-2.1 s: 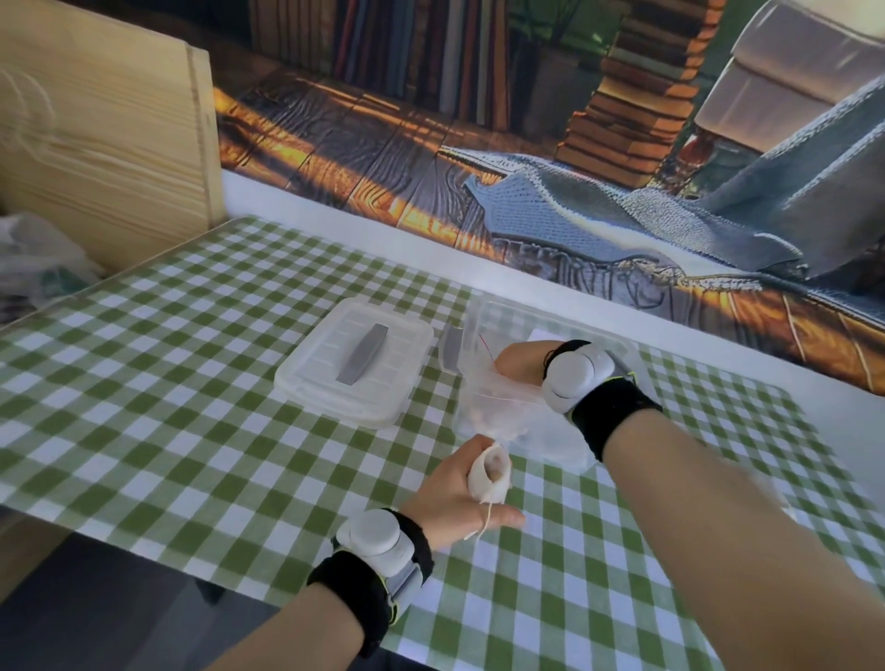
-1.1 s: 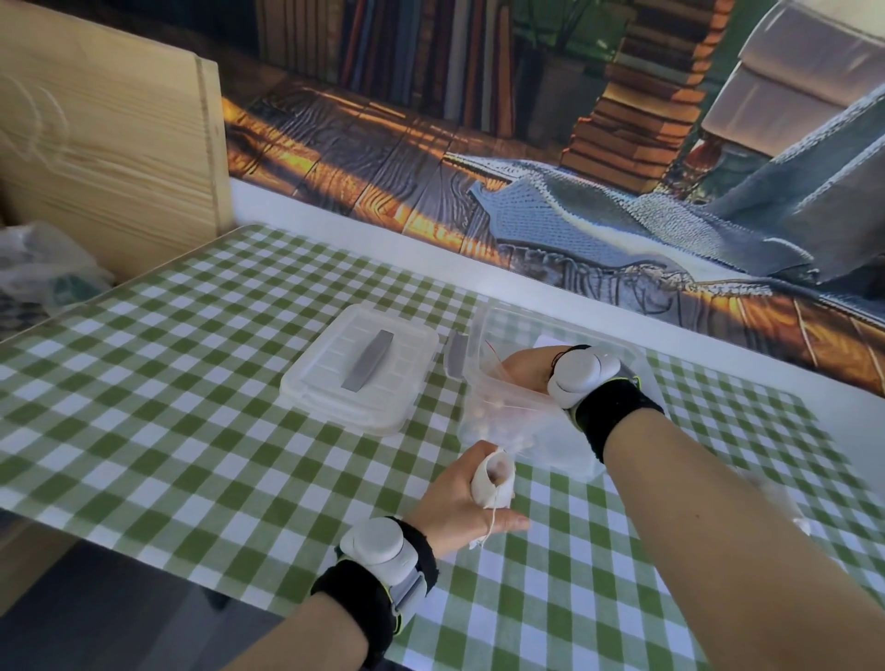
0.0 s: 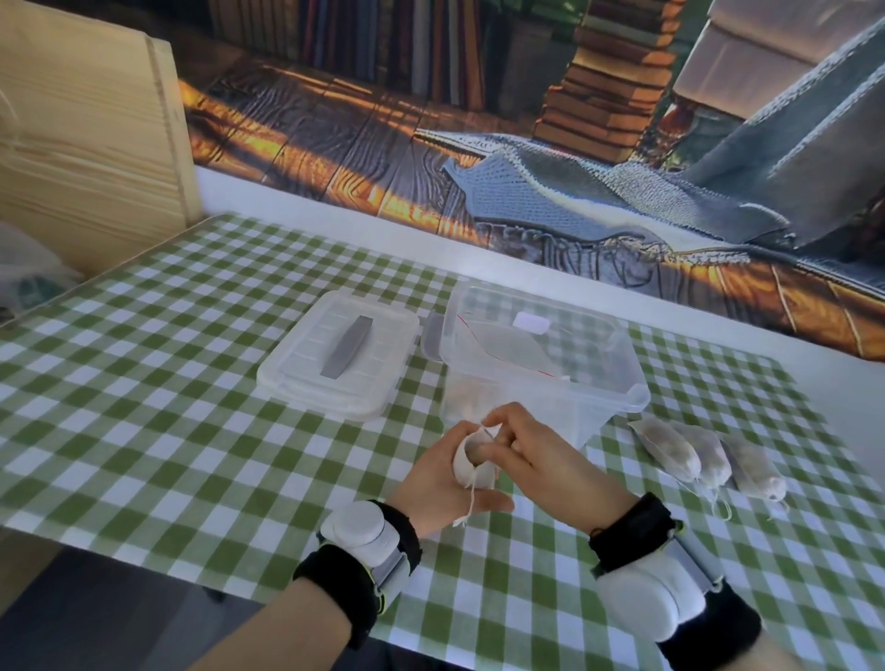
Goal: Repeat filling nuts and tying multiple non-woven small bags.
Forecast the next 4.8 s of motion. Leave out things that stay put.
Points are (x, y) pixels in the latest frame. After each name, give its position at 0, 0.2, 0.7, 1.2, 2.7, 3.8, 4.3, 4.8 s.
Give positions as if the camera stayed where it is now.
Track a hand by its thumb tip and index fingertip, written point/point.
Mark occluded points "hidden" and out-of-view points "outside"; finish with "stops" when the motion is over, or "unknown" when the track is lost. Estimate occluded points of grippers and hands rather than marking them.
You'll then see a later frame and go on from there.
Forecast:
left hand: (517, 500)/(498, 446) (514, 501)/(493, 451) (519, 499)/(505, 429) (520, 501)/(497, 445) (505, 491)/(488, 463) (511, 498)/(493, 453) stops
right hand: (479, 438)/(475, 426) (495, 417)/(495, 427) (476, 435)/(458, 427) (483, 435)/(487, 425) (470, 461)/(472, 457) (517, 398)/(498, 389) unknown

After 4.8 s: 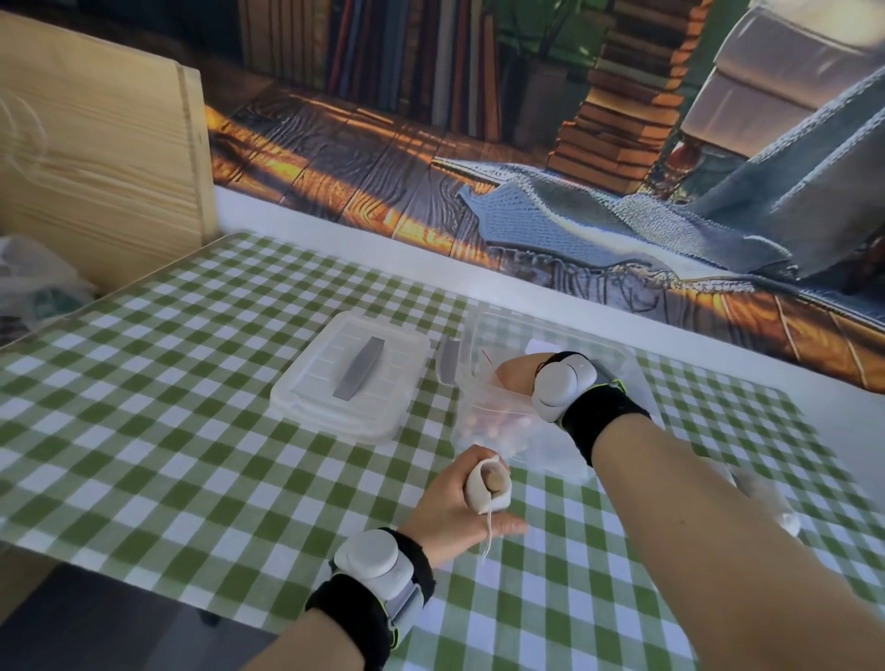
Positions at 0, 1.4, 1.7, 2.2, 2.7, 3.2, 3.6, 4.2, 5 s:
small white non-woven drawstring bag: (488, 488) (487, 488) (480, 492) (478, 491) (481, 492) (491, 503) (496, 507) (490, 500) (484, 484)
left hand: (526, 525)/(503, 478) (534, 525)/(511, 470) (528, 520)/(509, 473) (524, 522)/(509, 477) (523, 497)/(515, 481) (511, 456)/(516, 460) (497, 466)/(521, 474) (504, 445)/(509, 476) (518, 498)/(504, 457)
right hand: (494, 375)/(497, 379) (501, 469)/(502, 458) (490, 467)/(478, 468) (488, 468)/(478, 472) (499, 463)/(491, 467) (512, 454)/(505, 458) (510, 452)/(498, 455) (506, 447)/(494, 451) (500, 497)/(489, 498)

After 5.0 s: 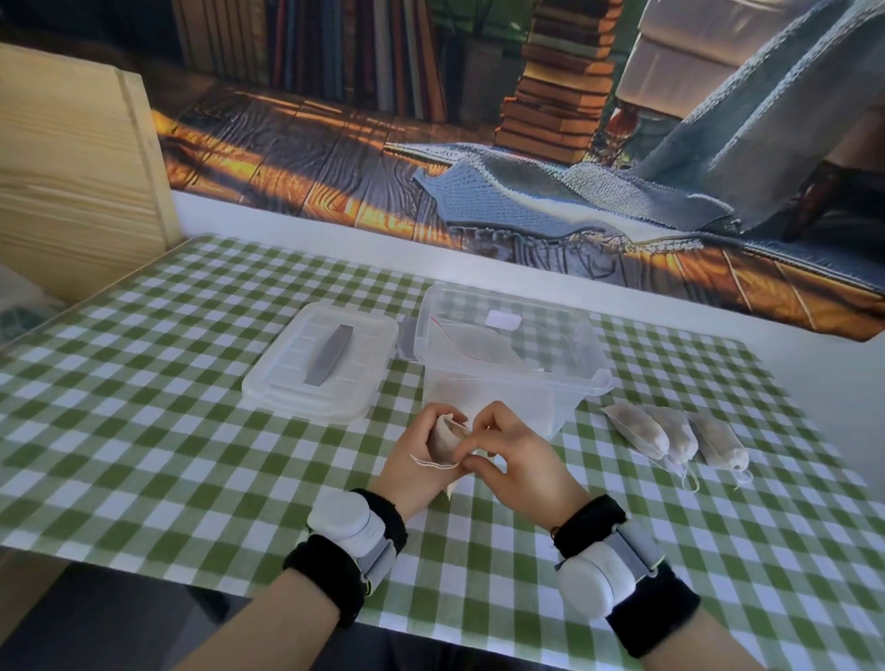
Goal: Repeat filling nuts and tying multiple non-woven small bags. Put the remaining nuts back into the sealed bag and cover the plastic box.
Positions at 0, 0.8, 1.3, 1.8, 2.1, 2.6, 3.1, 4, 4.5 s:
small white non-woven drawstring bag: (447, 445) (463, 456) (471, 477) (485, 492) (482, 489) (523, 488) (642, 513) (773, 459) (776, 459)
left hand: (481, 456)/(465, 420) (491, 444)/(484, 429) (480, 427)/(491, 431) (499, 440)/(517, 423) (507, 448)/(520, 453) (546, 500)/(544, 465) (660, 480)/(651, 491) (612, 473)/(616, 484) (586, 409)/(597, 409)
right hand: (460, 455)/(451, 457) (501, 400)/(494, 405) (493, 395)/(488, 401) (496, 396)/(490, 401) (510, 401)/(502, 407) (612, 437)/(608, 437) (643, 530)/(656, 484) (778, 451)/(780, 462) (620, 371)/(625, 362)

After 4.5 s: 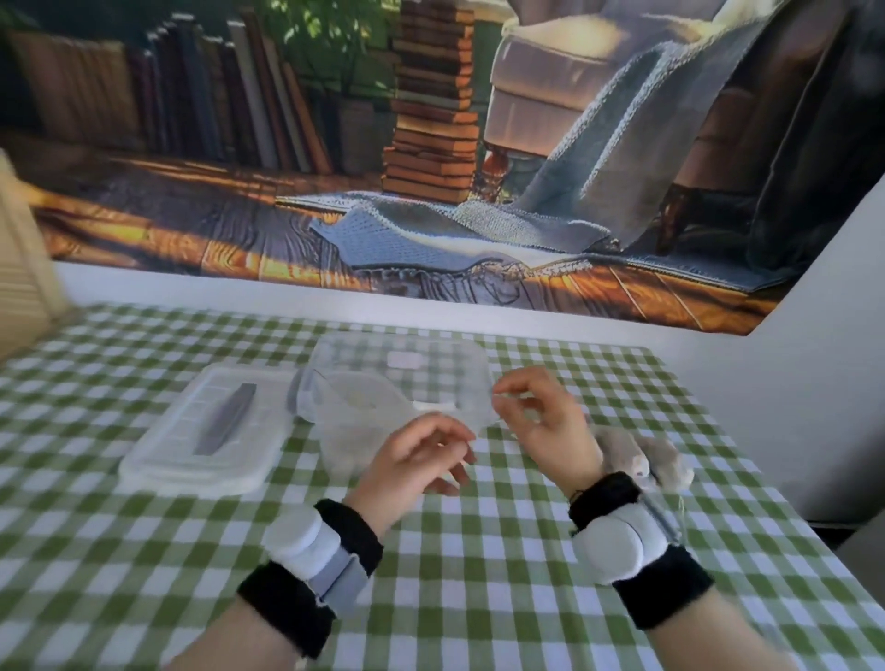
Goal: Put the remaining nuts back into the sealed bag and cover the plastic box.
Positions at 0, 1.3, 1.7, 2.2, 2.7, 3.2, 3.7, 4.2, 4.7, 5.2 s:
clear zip bag of nuts: (359, 415) (370, 408) stops
left hand: (462, 444)/(471, 443) (330, 359)/(327, 346) (330, 359)/(328, 348) (332, 357)/(334, 349) (404, 354)/(400, 344) (406, 348)/(405, 357) (407, 350)/(408, 357) (405, 352)/(403, 361) (400, 354)/(398, 362) (380, 356)/(382, 361)
right hand: (493, 400)/(491, 393) (414, 362)/(417, 351) (418, 361)/(415, 370) (420, 359)/(415, 367) (418, 358)/(412, 367) (415, 355)/(411, 363) (419, 354)/(416, 360) (418, 358)/(413, 364) stops

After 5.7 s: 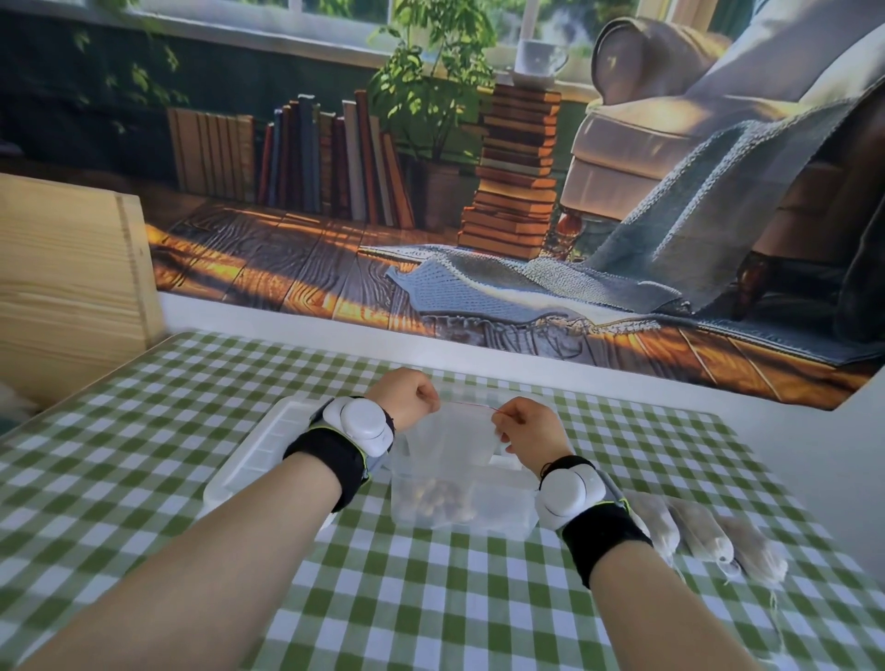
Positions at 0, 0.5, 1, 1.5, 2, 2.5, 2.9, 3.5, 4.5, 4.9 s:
clear zip bag of nuts: (449, 459) (448, 460) (442, 457) (435, 442) (439, 456) (432, 459) stops
clear box lid with gray handle: (279, 450) (279, 450) (279, 450) (279, 450) (279, 450) (279, 450) (291, 452) (382, 355) (488, 430) (471, 427)
left hand: (432, 399)/(434, 403) (427, 402)/(428, 401) (415, 398)/(416, 398) (421, 388)/(420, 373) (409, 418)/(413, 423) (354, 378)/(369, 370) (313, 455)/(296, 450) (372, 359)/(372, 340) (404, 397)/(394, 383) (406, 404)/(415, 401)
right hand: (499, 414)/(495, 423) (497, 417)/(493, 425) (496, 413)/(492, 422) (491, 428)/(496, 407) (468, 442)/(475, 439) (482, 407)/(483, 397) (540, 411)/(539, 396) (563, 407)/(547, 396) (548, 420)/(550, 402) (544, 426)/(549, 404)

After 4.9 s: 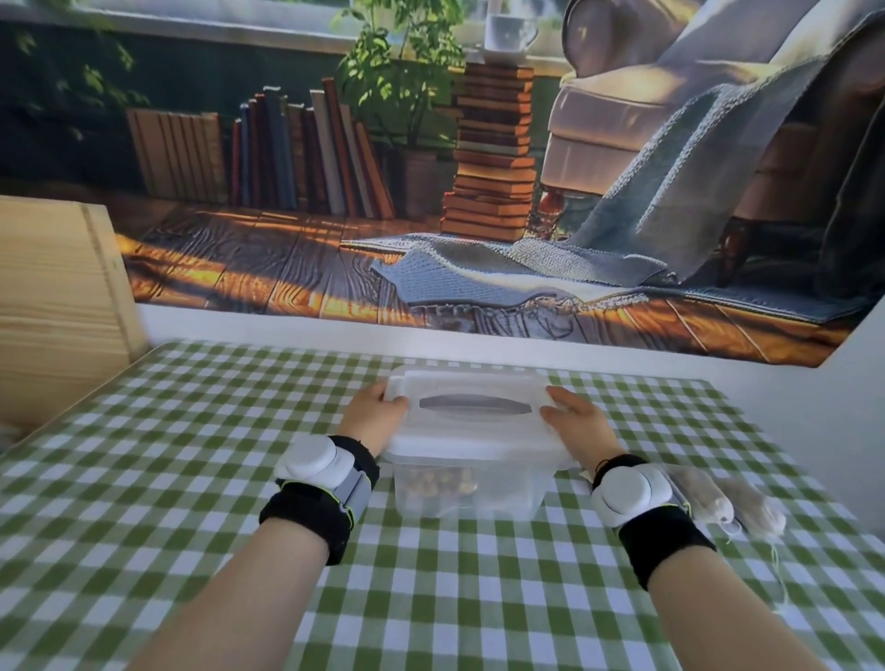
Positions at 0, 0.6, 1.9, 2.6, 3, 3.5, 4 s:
clear plastic box: (470, 465) (470, 465) (470, 467) (461, 401) (461, 361) (463, 360) (480, 368)
clear box lid with gray handle: (473, 411) (475, 413) (474, 414) (463, 352) (463, 320) stops
left hand: (403, 396)/(411, 392) (398, 403)/(402, 399) (403, 400)/(378, 375) (409, 364)/(404, 362) (418, 329)/(406, 324) (425, 306)/(404, 315) (520, 346)/(525, 317)
right hand: (543, 406)/(545, 384) (543, 409)/(545, 387) (543, 411)/(557, 403) (531, 371)/(539, 353) (521, 336)/(526, 330) (517, 327)/(539, 323) (584, 367)/(594, 342)

